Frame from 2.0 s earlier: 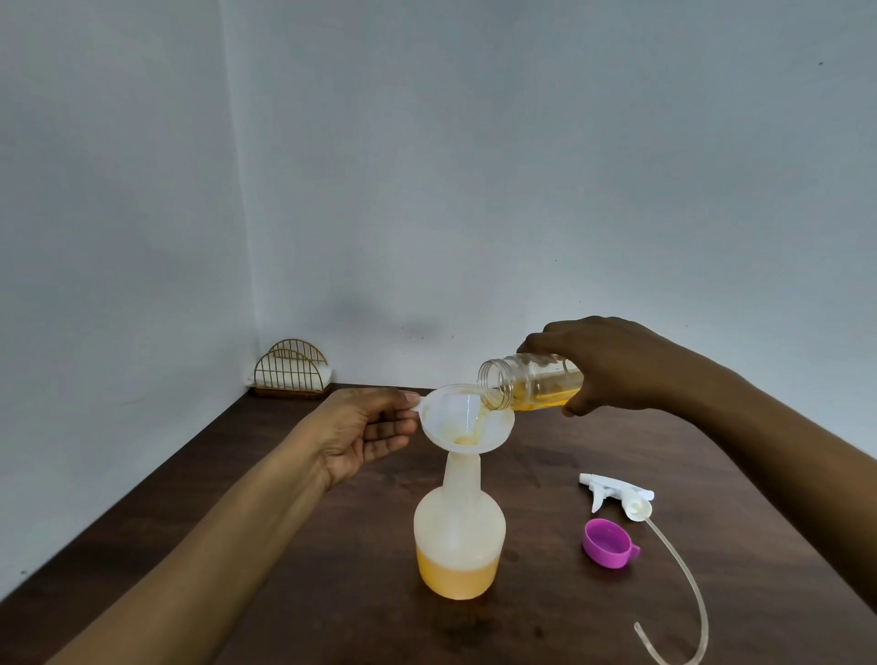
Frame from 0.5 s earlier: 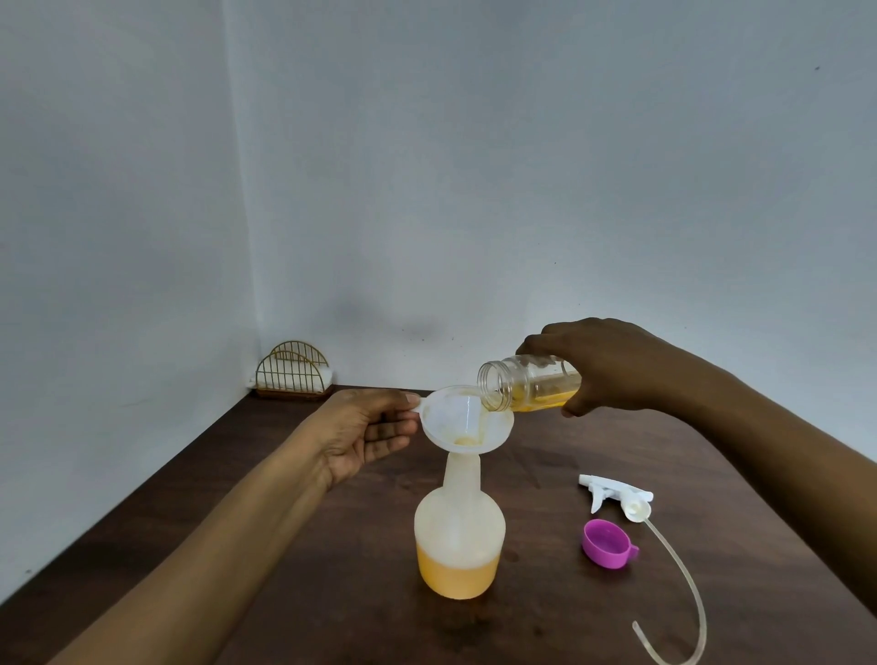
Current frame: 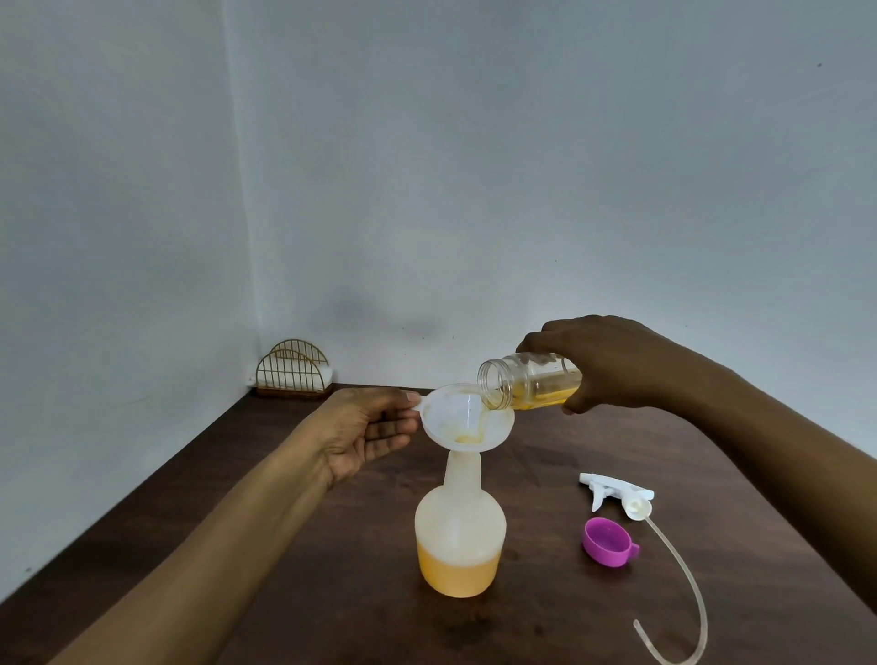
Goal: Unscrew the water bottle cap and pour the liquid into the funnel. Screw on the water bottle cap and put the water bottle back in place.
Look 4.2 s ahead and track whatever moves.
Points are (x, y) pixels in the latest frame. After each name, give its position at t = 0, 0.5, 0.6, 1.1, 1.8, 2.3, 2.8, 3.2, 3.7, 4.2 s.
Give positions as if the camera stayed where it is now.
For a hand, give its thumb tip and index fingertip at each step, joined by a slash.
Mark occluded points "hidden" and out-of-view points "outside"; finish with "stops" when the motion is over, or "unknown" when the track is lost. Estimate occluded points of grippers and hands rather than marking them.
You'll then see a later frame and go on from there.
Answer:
clear water bottle: (563, 377) (563, 377) (562, 377) (562, 377) (563, 377) (562, 376) (564, 378) (574, 407) (567, 452) (580, 485)
left hand: (419, 400)/(421, 402) (420, 399)/(423, 401) (420, 399)/(422, 401) (420, 400)/(421, 401) (420, 399)/(422, 401) (419, 400)/(421, 402) (420, 400)/(421, 401) (417, 399)/(419, 403) (419, 401)/(422, 403) (411, 383)/(415, 396)
right hand: (557, 402)/(516, 350) (557, 402)/(516, 350) (557, 402)/(516, 350) (557, 402)/(515, 351) (560, 403)/(520, 353) (560, 402)/(517, 353) (558, 404)/(519, 354) (556, 435)/(534, 387) (552, 459)/(528, 408) (556, 486)/(552, 422)

